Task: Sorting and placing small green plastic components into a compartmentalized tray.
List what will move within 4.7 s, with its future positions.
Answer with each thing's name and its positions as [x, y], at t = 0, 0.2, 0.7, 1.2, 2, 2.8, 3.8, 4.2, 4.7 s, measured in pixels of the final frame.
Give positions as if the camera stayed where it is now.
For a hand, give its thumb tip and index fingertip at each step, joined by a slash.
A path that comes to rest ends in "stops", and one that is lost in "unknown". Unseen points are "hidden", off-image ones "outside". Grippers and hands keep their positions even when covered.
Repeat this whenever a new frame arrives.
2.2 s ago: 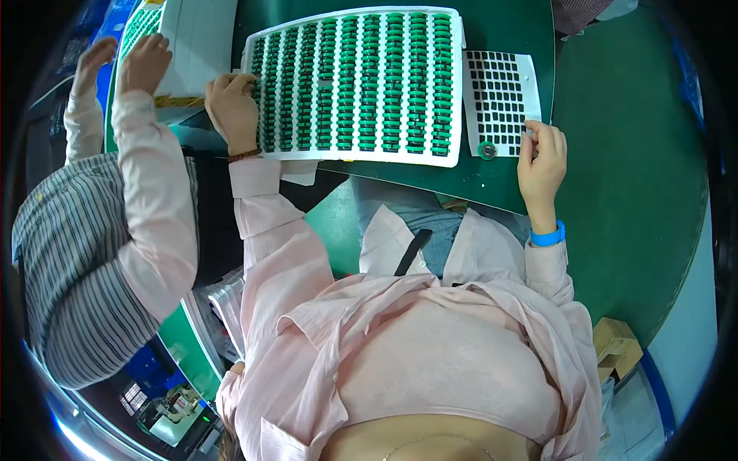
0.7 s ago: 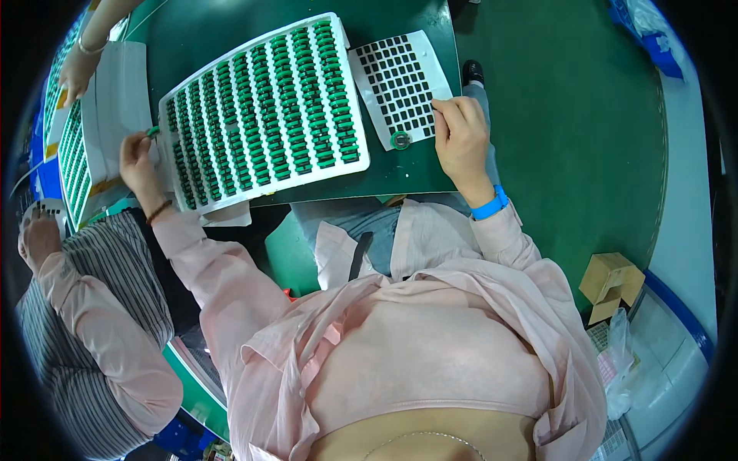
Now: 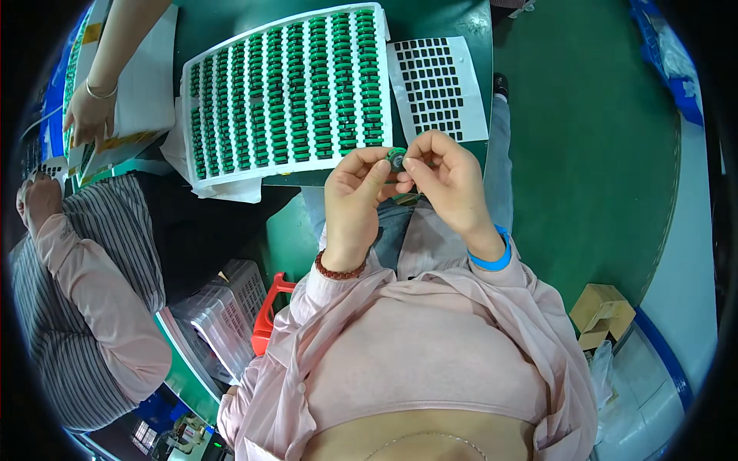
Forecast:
small round green component: [397, 158] [396, 158] [392, 160] [187, 106] [192, 105] hidden hidden hidden hidden
small round green component: hidden hidden hidden hidden hidden hidden [358, 165] [392, 157] [387, 156]
left hand: [382, 160]/[390, 152] [384, 162]/[390, 151] [389, 169]/[385, 158] [184, 101]/[186, 94] [187, 102]/[191, 97] [189, 101]/[194, 98] [340, 159]/[350, 137] [381, 162]/[384, 152] [377, 164]/[380, 154]
right hand: [406, 162]/[406, 160] [406, 160]/[408, 156] [404, 160]/[412, 138] [469, 121]/[469, 109] [467, 120]/[468, 109] [470, 121]/[469, 110] [464, 106]/[464, 104] [405, 160]/[406, 161] [396, 156]/[399, 158]

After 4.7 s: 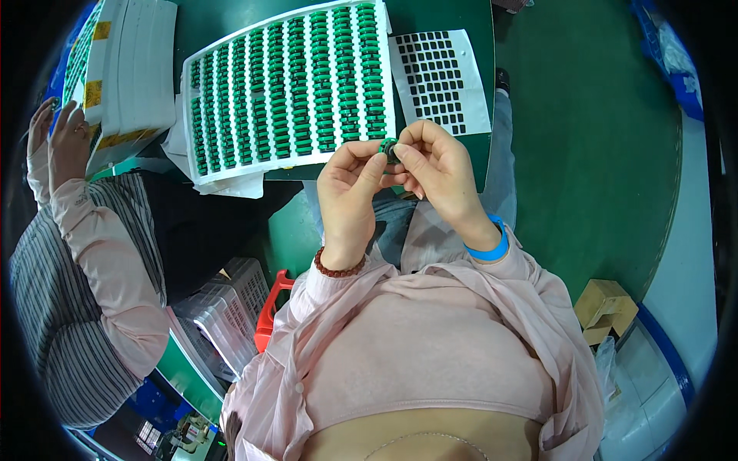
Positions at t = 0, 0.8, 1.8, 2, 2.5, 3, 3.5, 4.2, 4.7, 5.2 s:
small round green component: [389, 148] [195, 99] hidden hidden hidden hidden hidden hidden hidden hidden
small round green component: hidden hidden hidden hidden [181, 83] [334, 139] [391, 140] [385, 141] [383, 138] [379, 145]
left hand: [379, 155]/[381, 146] [191, 102]/[190, 95] [191, 94]/[195, 88] [191, 93]/[196, 90] [184, 83]/[182, 81] [316, 132]/[322, 115] [380, 142]/[384, 130] [376, 144]/[376, 132] [375, 145]/[374, 133] [375, 153]/[372, 139]
right hand: [397, 147]/[400, 149] [454, 113]/[451, 96] [470, 116]/[466, 102] unknown

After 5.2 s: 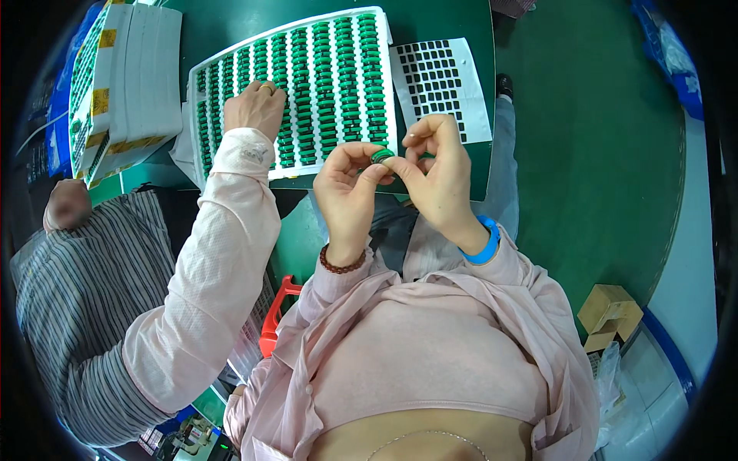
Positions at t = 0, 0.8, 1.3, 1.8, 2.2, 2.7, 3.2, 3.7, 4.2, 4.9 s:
small round green component: [383, 156] [208, 139] hidden hidden hidden hidden hidden hidden hidden hidden
small round green component: hidden hidden hidden hidden hidden hidden [325, 136] [388, 152] [383, 150] [378, 147]
left hand: [380, 163]/[376, 149] [208, 147]/[208, 138] [196, 97]/[201, 90] [191, 99]/[198, 93] [192, 93]/[197, 94] [195, 93]/[196, 93] [309, 131]/[311, 121] [372, 152]/[379, 146] stops
right hand: [397, 153]/[410, 140] [464, 84]/[464, 82] [466, 84]/[464, 81] [466, 83]/[464, 81] [463, 84]/[463, 81] [455, 89]/[458, 87] [456, 90]/[460, 89] [396, 146]/[397, 145] [391, 148]/[395, 147] [389, 153]/[394, 139]

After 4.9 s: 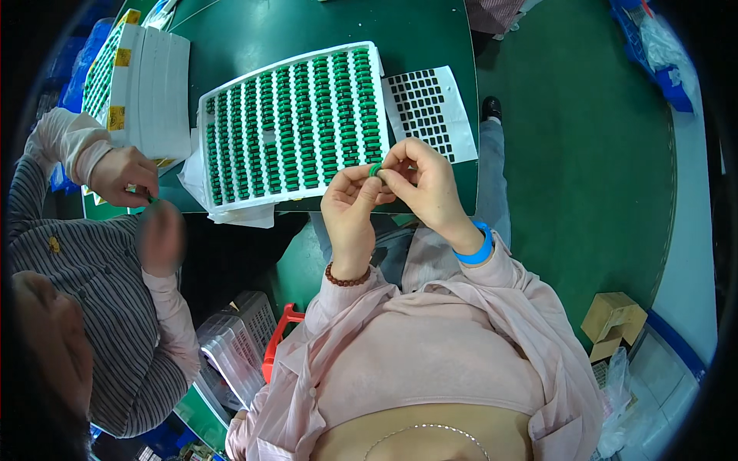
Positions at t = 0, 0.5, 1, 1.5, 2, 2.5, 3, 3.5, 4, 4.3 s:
small round green component: [376, 171] [277, 176] hidden hidden hidden hidden hidden hidden hidden hidden
small round green component: hidden hidden hidden hidden hidden hidden hidden hidden [321, 199] [360, 188]
left hand: [372, 176]/[373, 168] [278, 179]/[274, 170] [197, 133]/[194, 130] [203, 129]/[202, 123] [202, 114]/[199, 112] [208, 116]/[205, 113] [206, 111]/[204, 114] [188, 117]/[185, 109] [313, 200]/[317, 185] [348, 191]/[355, 179]
right hand: [386, 176]/[390, 164] [454, 107]/[452, 94] stops

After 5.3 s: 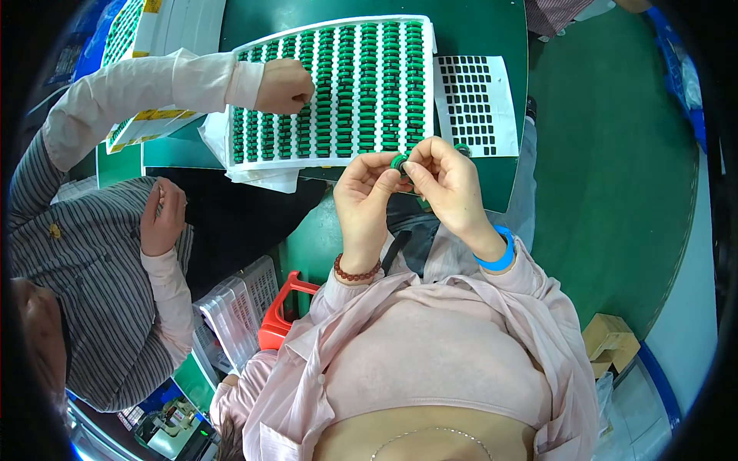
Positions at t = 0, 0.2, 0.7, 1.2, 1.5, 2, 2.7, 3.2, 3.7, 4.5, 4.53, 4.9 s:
small round green component: [400, 163] [400, 163] [399, 164] [234, 70] hidden hidden hidden hidden hidden hidden hidden hidden
small round green component: hidden hidden hidden hidden hidden hidden [385, 136] [410, 153] stops
left hand: [395, 170]/[393, 157] [395, 170]/[394, 156] [397, 170]/[392, 156] [229, 66]/[231, 62] [230, 62]/[234, 57] [229, 51]/[232, 53] [365, 130]/[377, 118] [399, 157]/[401, 149] [397, 156]/[400, 148] [399, 155]/[400, 148] [399, 155]/[400, 148] [395, 157]/[394, 149]
right hand: [405, 163]/[409, 162] [405, 163]/[409, 162] [415, 164]/[419, 148] [490, 104]/[487, 99] [494, 105]/[491, 99] [492, 104]/[492, 92] [483, 99]/[485, 99] [420, 152]/[421, 151] [416, 155]/[418, 152] [414, 151]/[418, 151] [415, 151]/[419, 151] [415, 159]/[422, 157]

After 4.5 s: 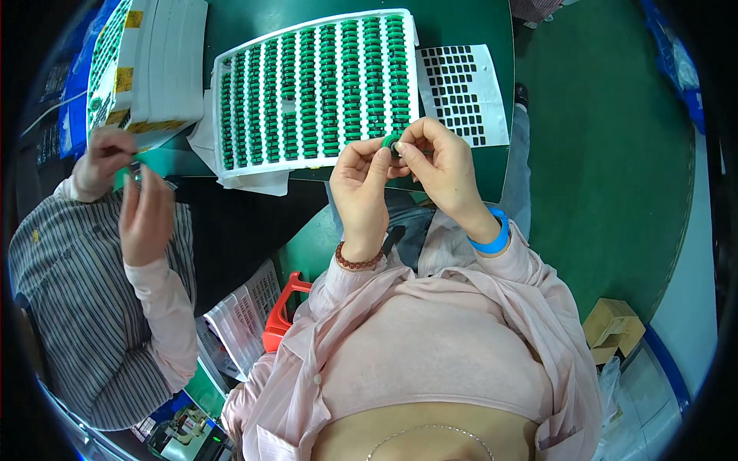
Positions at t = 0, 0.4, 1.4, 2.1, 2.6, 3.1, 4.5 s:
small round green component: [392, 143] [390, 145] [259, 141] hidden hidden hidden hidden
left hand: [383, 149]/[385, 142] [379, 150]/[378, 143] [263, 135]/[260, 125] [218, 66]/[222, 63] [219, 67]/[223, 61] [221, 62]/[222, 59] [346, 118]/[354, 106]
right hand: [400, 144]/[404, 144] [400, 152]/[407, 149] [481, 77]/[475, 65] [483, 76]/[479, 67] [482, 76]/[479, 66] [482, 78]/[479, 67] [476, 72]/[478, 72]

